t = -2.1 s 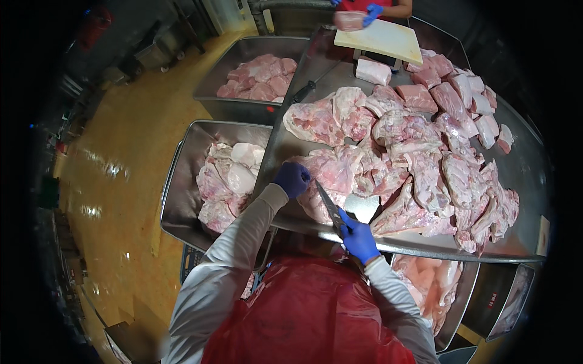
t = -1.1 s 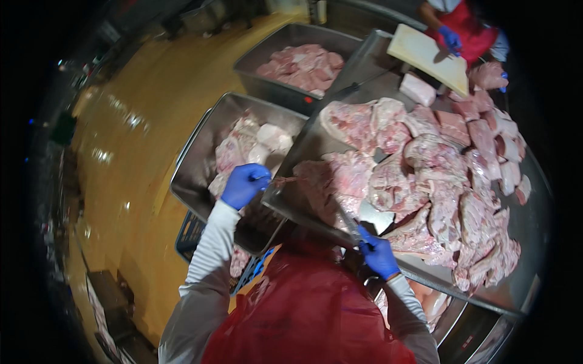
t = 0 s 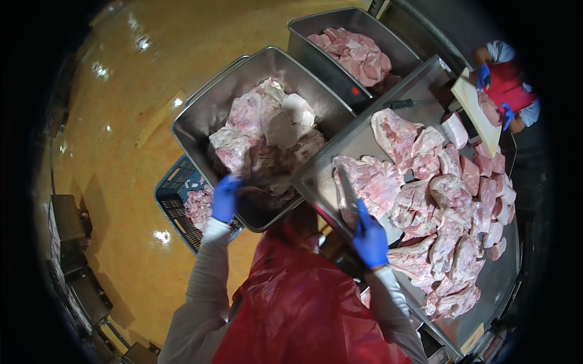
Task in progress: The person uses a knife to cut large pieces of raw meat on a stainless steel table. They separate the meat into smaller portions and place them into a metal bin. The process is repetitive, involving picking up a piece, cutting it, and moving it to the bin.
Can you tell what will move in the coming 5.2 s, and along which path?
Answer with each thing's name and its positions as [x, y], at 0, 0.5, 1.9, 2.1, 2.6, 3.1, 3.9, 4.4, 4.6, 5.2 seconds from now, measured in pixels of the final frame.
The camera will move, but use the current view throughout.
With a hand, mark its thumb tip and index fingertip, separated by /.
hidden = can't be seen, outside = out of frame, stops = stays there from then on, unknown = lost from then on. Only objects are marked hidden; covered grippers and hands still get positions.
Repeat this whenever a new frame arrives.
butcher knife with black handle: [351, 197] [364, 231] [378, 246] [378, 247] [383, 249] [346, 313] [331, 334] [330, 338] [340, 321] [368, 319]
left hand: [238, 184]/[242, 181] [304, 179]/[305, 174] [314, 239]/[311, 239] [309, 249]/[306, 248] [247, 227]/[250, 225] [313, 239]/[310, 244] [338, 295]/[335, 299] [331, 300]/[330, 303] [323, 297]/[325, 297] [244, 260]/[250, 256]
right hand: [358, 223]/[360, 199] [367, 259]/[371, 238] [371, 264]/[371, 258] [370, 264]/[370, 259] [373, 262]/[372, 260] [329, 319]/[330, 319] [327, 330]/[328, 330] [328, 331]/[329, 331] [326, 322]/[331, 317] [352, 321]/[357, 315]

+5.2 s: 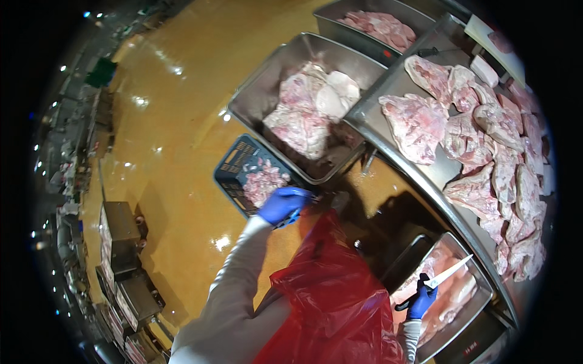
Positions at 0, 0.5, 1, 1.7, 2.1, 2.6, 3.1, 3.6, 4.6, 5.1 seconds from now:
butcher knife with black handle: [438, 279] [443, 250] [438, 201] [431, 152] [412, 129] [412, 148] [432, 154] [419, 156] [400, 131] [422, 158]
left hand: [304, 203]/[310, 200] [336, 129]/[336, 124] [404, 126]/[401, 113] [398, 122]/[392, 116] [402, 122]/[396, 116] [408, 116]/[402, 108] [273, 140]/[275, 134] [387, 127]/[382, 127] [389, 129]/[382, 131] [384, 130]/[380, 131]
right hand: [421, 283]/[427, 275] [420, 268]/[430, 261] [434, 227]/[438, 221] [436, 175]/[440, 159] [422, 138]/[418, 125] [418, 155]/[415, 140] [440, 174]/[440, 158] [429, 184]/[428, 162] [413, 147]/[402, 126] [436, 178]/[427, 158]

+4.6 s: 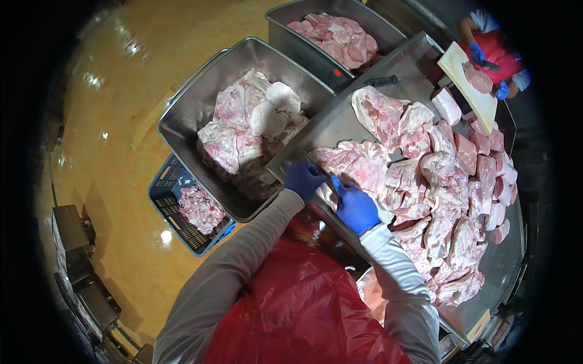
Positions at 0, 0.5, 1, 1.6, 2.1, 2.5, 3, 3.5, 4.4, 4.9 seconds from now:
butcher knife with black handle: [332, 184] [351, 215] [349, 199] [354, 226] [368, 253] [372, 261] [367, 256] [345, 213] [354, 192] [344, 196]
broad flat slab of raw meat: [355, 170] [344, 175] [344, 175] [352, 178] [275, 109] [246, 122] stops
triangular slab of raw meat: [378, 114] [378, 114] [378, 114] [378, 114] [378, 114] [381, 114] [359, 127] [342, 176] [350, 177] [344, 180]
left hand: [322, 176]/[314, 177] [314, 183]/[310, 182] [199, 206]/[195, 201] [326, 186]/[316, 176] [250, 102]/[252, 96] [381, 126]/[377, 115] [350, 136]/[352, 131] [325, 176]/[331, 170] [339, 177]/[343, 173] [357, 179]/[359, 177]
right hand: [344, 203]/[335, 179] [363, 237]/[357, 216] [359, 222]/[361, 204] [350, 251]/[360, 234] [354, 275]/[368, 266] [355, 284]/[371, 274] [350, 281]/[365, 271] [341, 244]/[354, 222] [355, 203]/[357, 186] [347, 205]/[350, 188]

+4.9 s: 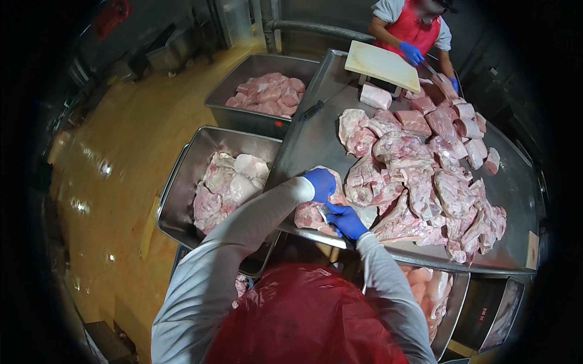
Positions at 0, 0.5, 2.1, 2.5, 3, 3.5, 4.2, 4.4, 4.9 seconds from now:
butcher knife with black handle: [325, 215] [298, 219] [343, 230] [341, 228] [332, 230] [322, 237] [346, 232] [343, 230] [351, 240]
triangular slab of raw meat: [318, 202] [326, 207] [326, 203] [319, 204] [319, 205] [316, 207] [316, 207] [323, 202] [328, 191]
left hand: [327, 196]/[329, 193] [335, 191]/[336, 186] [310, 223]/[309, 215] [307, 216]/[302, 215] [303, 215]/[299, 217] [248, 217]/[250, 208] [276, 229]/[271, 220] [303, 206]/[299, 187] [324, 201]/[319, 193]
right hand: [330, 220]/[327, 206] [301, 226]/[298, 212] [349, 253]/[351, 232] [348, 251]/[349, 230] [349, 248]/[342, 229] [334, 244]/[326, 229] [359, 252]/[355, 233] [350, 252]/[351, 235] [360, 264]/[360, 245]

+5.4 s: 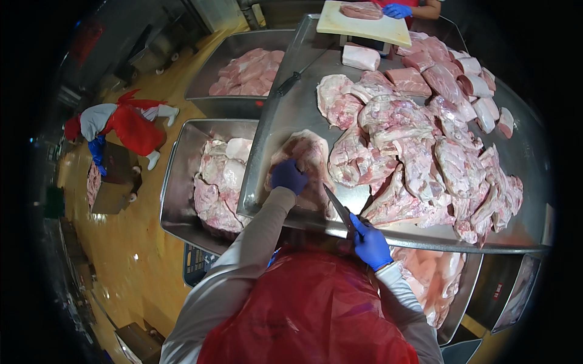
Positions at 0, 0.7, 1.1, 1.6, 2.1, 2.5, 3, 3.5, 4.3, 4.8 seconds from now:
butcher knife with black handle: [342, 212] [337, 185] [335, 193] [312, 172] [323, 200] [338, 211] [330, 203] [315, 197] [346, 230] [339, 218]
triangular slab of raw meat: [304, 168] [308, 173] [307, 175] [307, 178] [302, 186] [308, 181] [298, 186] [301, 188] [314, 206] [313, 198]
small strip of fatty meat trimming: hidden hidden hidden hidden hidden hidden hidden hidden [314, 206] [328, 186]
left hand: [304, 171]/[298, 168] [311, 174]/[305, 172] [307, 167]/[305, 169] [303, 177]/[301, 176] [291, 171]/[292, 166] [302, 193]/[305, 186] [293, 204]/[294, 196] [298, 211]/[298, 206] [310, 206]/[312, 200] [318, 183]/[324, 177]
right hand: [357, 233]/[352, 213] [352, 204]/[344, 186] [349, 212]/[343, 194] [325, 177]/[313, 166] [341, 211]/[329, 197] [356, 234]/[351, 213] [352, 223]/[341, 205] [346, 207]/[323, 193] [367, 242]/[356, 227] [346, 226]/[338, 210]

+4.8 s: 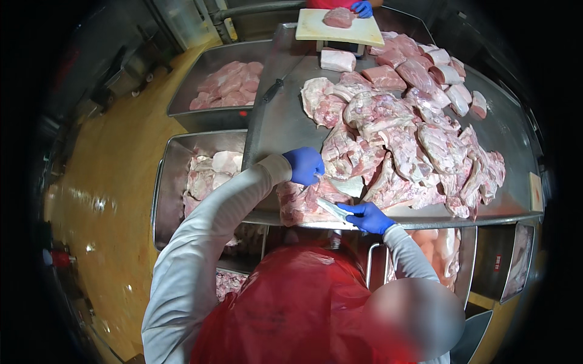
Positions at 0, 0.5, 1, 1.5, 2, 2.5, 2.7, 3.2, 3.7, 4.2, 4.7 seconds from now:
butcher knife with black handle: [338, 212] [321, 207] [310, 223] [346, 195] [339, 217] [352, 230] [357, 237] [377, 234] [384, 215] [325, 184] [321, 198]
triangular slab of raw meat: [310, 198] [298, 197] [294, 206] [301, 199] [298, 198] [286, 178] [221, 160] [208, 196] stops
rounded fatty slab of raw meat: [378, 112] [378, 112] [378, 112] [378, 112] [378, 112] [378, 112] [378, 112] [382, 112] [343, 147] [285, 173] [291, 178]
small strip of fatty meat trimming: [324, 183] [320, 179] [314, 198] [189, 267] hidden hidden hidden hidden hidden hidden hidden
left hand: [315, 181]/[319, 175] [314, 174]/[320, 171] [316, 188]/[322, 181] [192, 279]/[190, 276] [280, 192]/[262, 187] [279, 176]/[268, 176] [197, 173]/[201, 168] [377, 142]/[376, 120] [322, 169]/[329, 161] [296, 202]/[298, 196] [292, 162]/[291, 152]
right hand: [346, 219]/[336, 205] [327, 212]/[318, 197] [307, 226]/[299, 218] [359, 213]/[353, 197] [361, 232]/[351, 219] [363, 254]/[362, 238] [364, 260]/[366, 245] [379, 260]/[385, 245] [388, 240]/[393, 225] [345, 210]/[336, 188] [339, 228]/[333, 204]

